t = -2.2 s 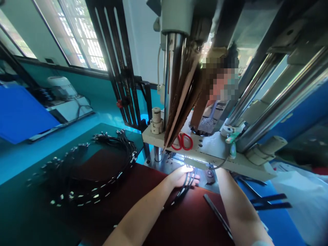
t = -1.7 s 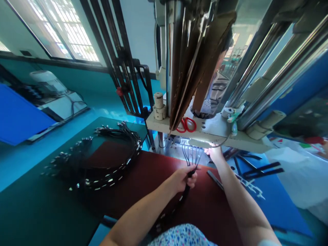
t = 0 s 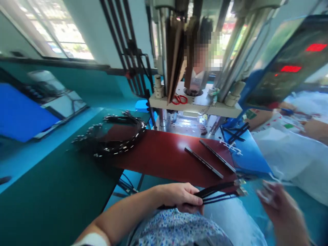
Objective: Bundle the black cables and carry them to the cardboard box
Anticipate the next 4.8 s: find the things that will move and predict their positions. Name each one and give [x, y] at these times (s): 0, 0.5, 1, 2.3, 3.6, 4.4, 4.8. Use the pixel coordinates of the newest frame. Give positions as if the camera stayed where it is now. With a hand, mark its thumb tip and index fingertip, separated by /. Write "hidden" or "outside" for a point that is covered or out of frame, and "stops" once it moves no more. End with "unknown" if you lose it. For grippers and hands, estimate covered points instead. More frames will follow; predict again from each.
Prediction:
large bundle of black cables: [117, 146] [117, 146] [117, 146] [120, 139] [96, 139] [118, 143] [117, 142]
small bunch of black cables: [197, 197] [112, 94] [103, 147] hidden hidden hidden hidden
left hand: [204, 201]/[201, 212] [82, 68]/[85, 71] [87, 128]/[85, 127] unknown

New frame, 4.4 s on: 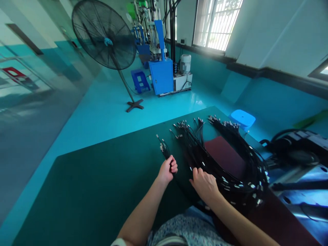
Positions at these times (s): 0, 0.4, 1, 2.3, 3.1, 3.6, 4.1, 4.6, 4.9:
large bundle of black cables: [231, 186] [235, 188] [230, 196] [231, 200] [228, 198] [229, 196] [233, 195] [238, 203] [238, 197]
left hand: [172, 155]/[172, 159] [175, 157]/[176, 161] [180, 152]/[180, 154] [195, 148]/[192, 146] [211, 157]/[209, 158] [203, 143]/[204, 144] [211, 143]/[211, 143] [204, 138]/[206, 136] [206, 138]/[206, 137]
right hand: [196, 178]/[197, 176] [212, 158]/[210, 157] [195, 153]/[194, 155] [212, 158]/[212, 157] [210, 120]/[211, 125] [259, 139]/[259, 147] [247, 168]/[242, 170] [210, 174]/[212, 177] [209, 189]/[213, 192]

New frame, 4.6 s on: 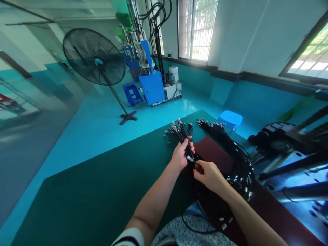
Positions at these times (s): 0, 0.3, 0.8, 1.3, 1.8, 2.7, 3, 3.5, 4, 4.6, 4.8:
large bundle of black cables: [223, 195] [222, 188] [219, 194] [213, 193] [213, 185] [211, 195] [209, 205] [217, 213] [219, 209] [221, 214] [221, 215]
left hand: [188, 138]/[190, 137] [190, 138]/[191, 138] [198, 145]/[197, 146] [179, 142]/[179, 145] [170, 147]/[170, 150] [192, 134]/[192, 134] [198, 151]/[199, 141] [202, 164]/[209, 162] [195, 157]/[213, 160] [197, 161]/[206, 152] [201, 153]/[205, 148]
right hand: [197, 171]/[199, 174] [198, 186]/[201, 189] [212, 145]/[204, 152] [182, 128]/[186, 132] [184, 146]/[187, 137] [220, 176]/[203, 159] [216, 197]/[204, 176] [193, 150]/[183, 137] [198, 144]/[197, 137] [195, 153]/[197, 148] [198, 148]/[199, 147]

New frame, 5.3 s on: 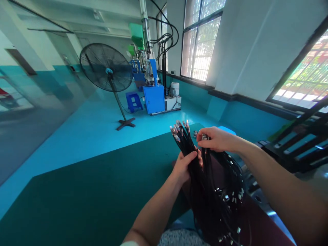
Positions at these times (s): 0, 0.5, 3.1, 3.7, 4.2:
large bundle of black cables: [215, 208] [219, 206] [142, 199] [148, 190] [141, 183]
left hand: [197, 151]/[197, 150] [195, 153]/[193, 155] [67, 190]/[65, 197] [67, 171]/[67, 178] outside
right hand: [198, 144]/[198, 143] [204, 125]/[206, 126] [151, 201]/[147, 182] [133, 215]/[126, 199] [151, 198]/[150, 187]

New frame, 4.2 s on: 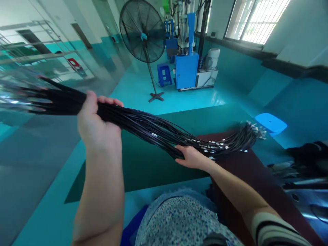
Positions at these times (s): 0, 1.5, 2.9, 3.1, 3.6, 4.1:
large bundle of black cables: [177, 143] outside hidden hidden hidden hidden
right hand: [181, 158]/[180, 150] [76, 165]/[83, 160] unknown

